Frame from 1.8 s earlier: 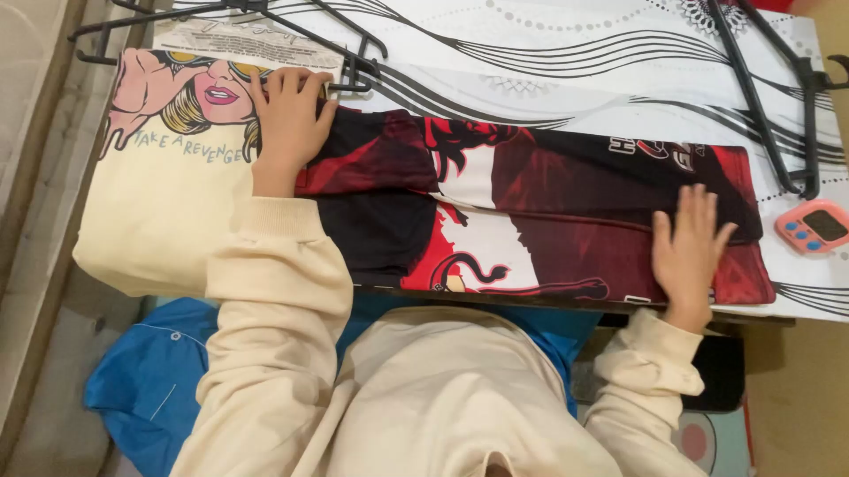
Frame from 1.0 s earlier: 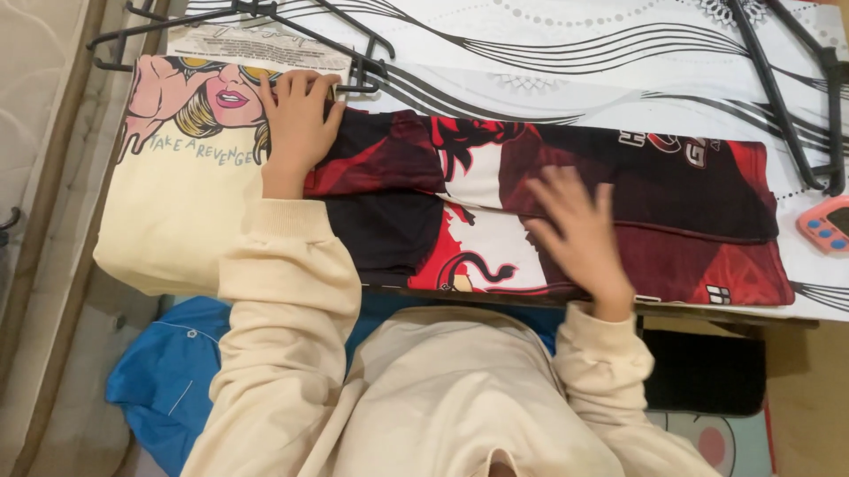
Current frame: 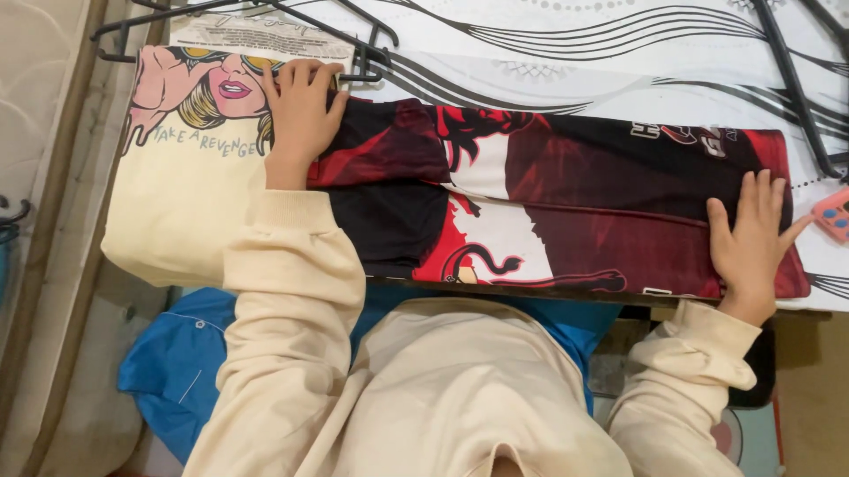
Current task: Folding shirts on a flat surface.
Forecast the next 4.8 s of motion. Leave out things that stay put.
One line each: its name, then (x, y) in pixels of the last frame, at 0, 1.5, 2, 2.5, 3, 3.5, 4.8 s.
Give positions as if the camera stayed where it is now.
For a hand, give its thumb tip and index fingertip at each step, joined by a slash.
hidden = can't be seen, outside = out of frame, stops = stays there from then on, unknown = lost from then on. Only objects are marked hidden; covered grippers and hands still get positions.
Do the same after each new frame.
right hand: (709, 201)/(749, 172) (706, 143)/(714, 123) (647, 102)/(664, 115) (692, 108)/(705, 115) (684, 105)/(689, 86) (642, 117)/(667, 71) (613, 112)/(630, 64)

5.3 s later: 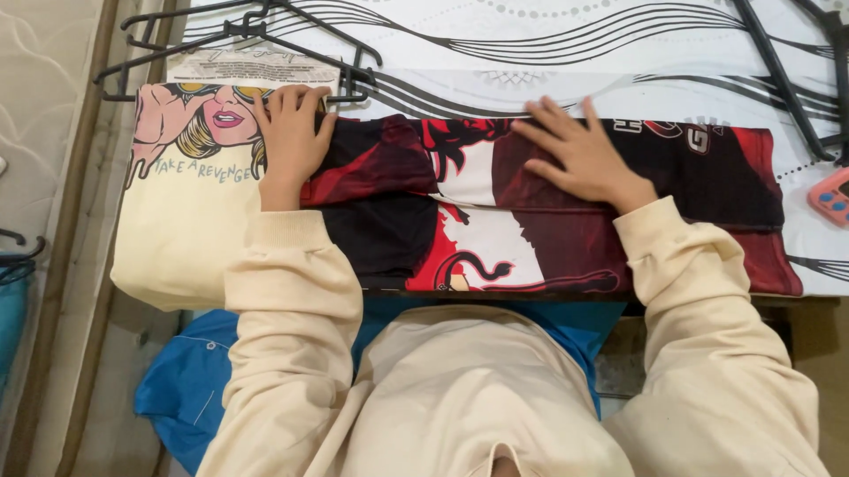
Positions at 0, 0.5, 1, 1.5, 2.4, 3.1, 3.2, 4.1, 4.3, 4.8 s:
right hand: (528, 169)/(515, 125) (633, 136)/(647, 88) (687, 200)/(730, 160) (687, 202)/(729, 162) (693, 199)/(731, 161) (692, 198)/(729, 161) (693, 198)/(729, 161) (697, 196)/(726, 162) (696, 196)/(726, 162) (713, 188)/(768, 155)

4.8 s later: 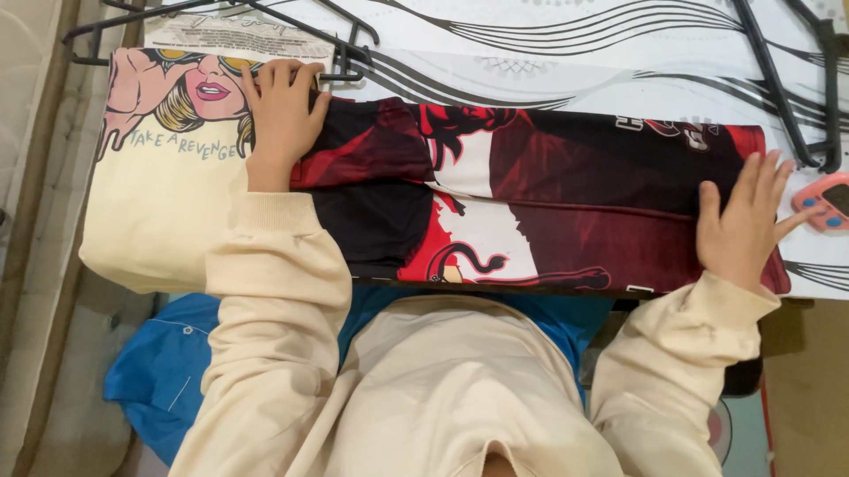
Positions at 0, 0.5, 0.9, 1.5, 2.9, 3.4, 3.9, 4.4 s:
right hand: (705, 184)/(759, 153) (434, 270)/(436, 206) (608, 220)/(644, 175) (491, 247)/(503, 184) (486, 240)/(507, 176) (554, 224)/(584, 170) (646, 221)/(694, 189) (550, 227)/(588, 178)

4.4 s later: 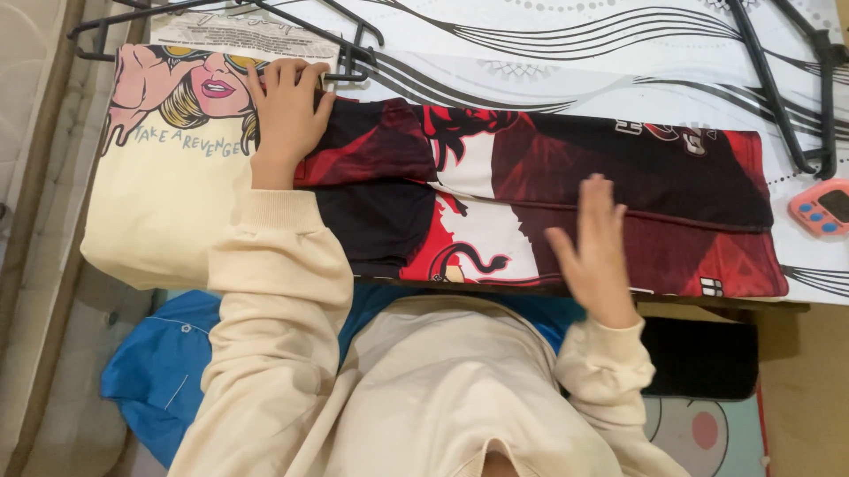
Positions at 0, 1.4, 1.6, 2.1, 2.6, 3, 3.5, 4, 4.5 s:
right hand: (551, 230)/(589, 182) (467, 239)/(486, 181) (428, 246)/(435, 186) (607, 221)/(654, 181) (493, 223)/(531, 165) (482, 229)/(512, 168) (664, 219)/(735, 192) (483, 227)/(518, 166) (649, 211)/(721, 179)

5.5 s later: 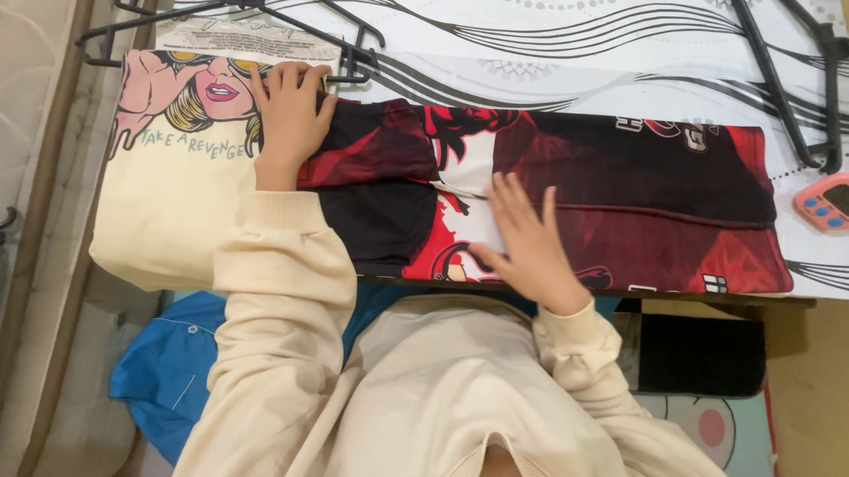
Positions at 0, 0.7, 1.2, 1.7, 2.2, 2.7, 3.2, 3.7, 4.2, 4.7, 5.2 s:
right hand: (472, 248)/(490, 187) (663, 208)/(719, 180) (486, 233)/(510, 171) (634, 207)/(671, 172) (628, 203)/(671, 174) (539, 219)/(568, 171) (669, 193)/(714, 168) (668, 192)/(713, 164) (667, 192)/(708, 167) stops

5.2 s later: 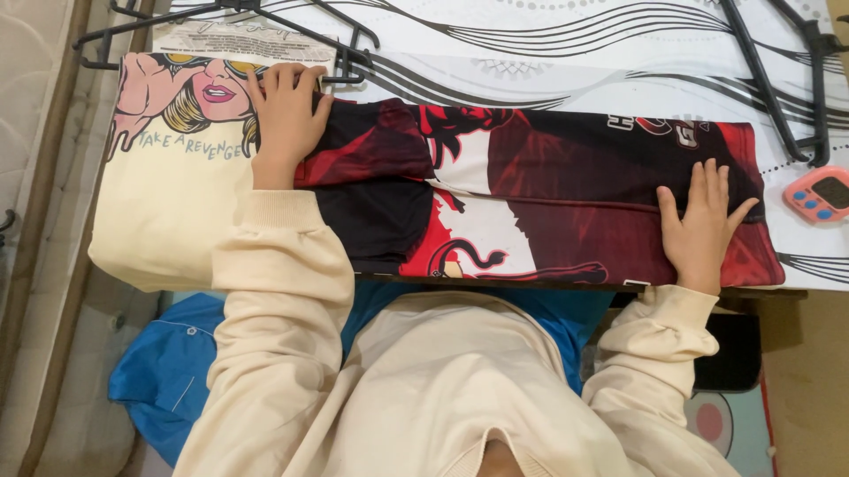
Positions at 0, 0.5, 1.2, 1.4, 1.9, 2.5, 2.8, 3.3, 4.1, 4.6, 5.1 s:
right hand: (661, 189)/(700, 164) (659, 193)/(698, 168) (663, 190)/(702, 165) (663, 192)/(701, 166) (663, 186)/(701, 161) (469, 232)/(485, 175) (443, 251)/(450, 192) (673, 215)/(732, 183) (583, 199)/(617, 153) (647, 188)/(689, 159) (647, 182)/(687, 155)

